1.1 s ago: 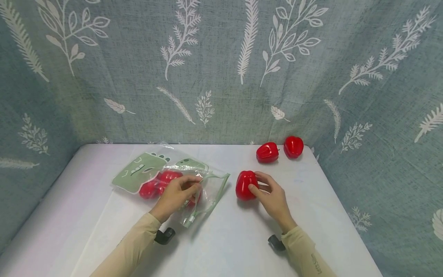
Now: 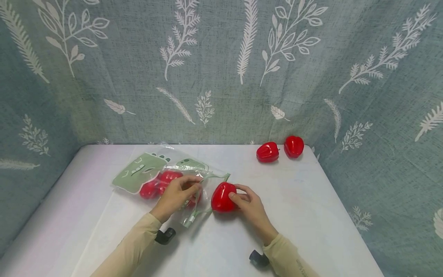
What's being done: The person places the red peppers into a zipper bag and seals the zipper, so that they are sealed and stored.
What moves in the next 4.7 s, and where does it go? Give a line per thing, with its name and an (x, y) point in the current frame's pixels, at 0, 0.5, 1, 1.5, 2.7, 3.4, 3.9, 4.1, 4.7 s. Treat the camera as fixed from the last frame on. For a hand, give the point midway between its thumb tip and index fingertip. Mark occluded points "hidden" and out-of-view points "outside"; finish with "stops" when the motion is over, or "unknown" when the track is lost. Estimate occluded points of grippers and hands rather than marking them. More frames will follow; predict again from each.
red bell pepper: (224, 197) (216, 197) (212, 197) (210, 197) (205, 195) (200, 196) (196, 195) (196, 195) (200, 192)
right hand: (227, 189) (218, 188) (215, 189) (214, 189) (206, 191) (199, 190) (196, 190) (196, 191) (201, 193)

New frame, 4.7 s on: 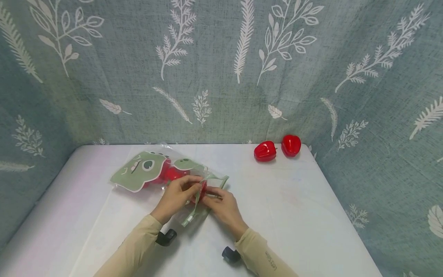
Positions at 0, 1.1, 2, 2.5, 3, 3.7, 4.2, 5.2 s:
red bell pepper: (265, 151) (265, 151) (265, 151) (264, 152) (264, 152) (266, 154) (267, 157) (262, 166)
right hand: (199, 193) (227, 180) (258, 154) (258, 147) (254, 152) (260, 154) (262, 157) (261, 164)

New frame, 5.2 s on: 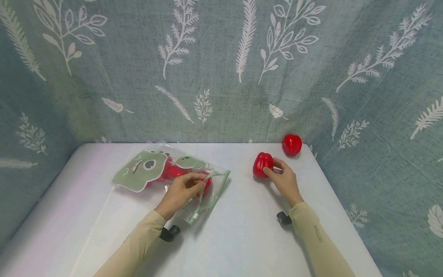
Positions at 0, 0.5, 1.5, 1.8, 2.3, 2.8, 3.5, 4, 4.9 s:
red bell pepper: (263, 165) (253, 172) (229, 191) (224, 191) (219, 191) (215, 190) (212, 191) (207, 191) (198, 194)
right hand: (262, 163) (256, 171) (232, 187) (227, 186) (222, 188) (217, 189) (215, 190) (209, 190) (201, 197)

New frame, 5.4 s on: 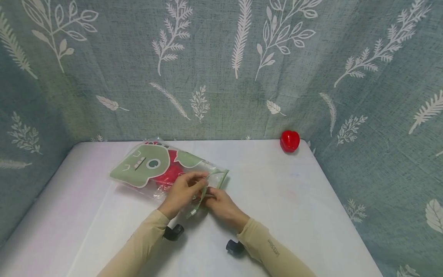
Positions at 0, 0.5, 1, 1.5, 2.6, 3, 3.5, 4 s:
right hand: (195, 196) (202, 193) (236, 175) (278, 157) (286, 146) (286, 147) (289, 149) (288, 153)

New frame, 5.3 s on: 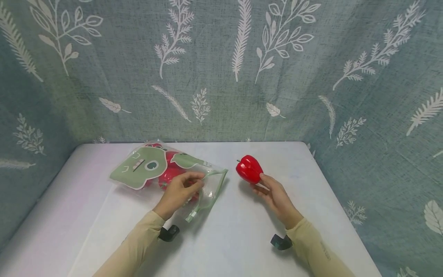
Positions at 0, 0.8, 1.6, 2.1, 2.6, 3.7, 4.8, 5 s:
red bell pepper: (250, 169) (225, 189) (216, 187) (216, 186) (211, 183) (204, 173) stops
left hand: (199, 180) (199, 181) (199, 181) (201, 182) (203, 180) (203, 182) (192, 199) (186, 209)
right hand: (253, 174) (229, 191) (220, 188) (222, 187) (216, 190) (210, 186) (228, 183) (228, 184)

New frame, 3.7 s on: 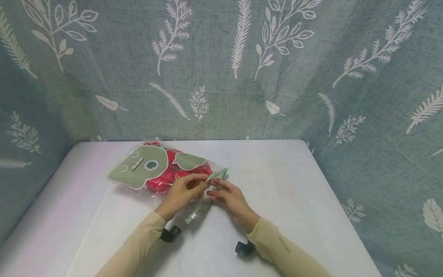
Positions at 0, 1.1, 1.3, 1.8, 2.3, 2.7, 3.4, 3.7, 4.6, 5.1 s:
left hand: (202, 181) (191, 198) (185, 208) (174, 225) (179, 223) (183, 223) stops
right hand: (209, 185) (227, 182) (227, 182) (224, 185) (224, 188) (212, 200) (189, 221) (187, 223) (187, 222) (189, 215)

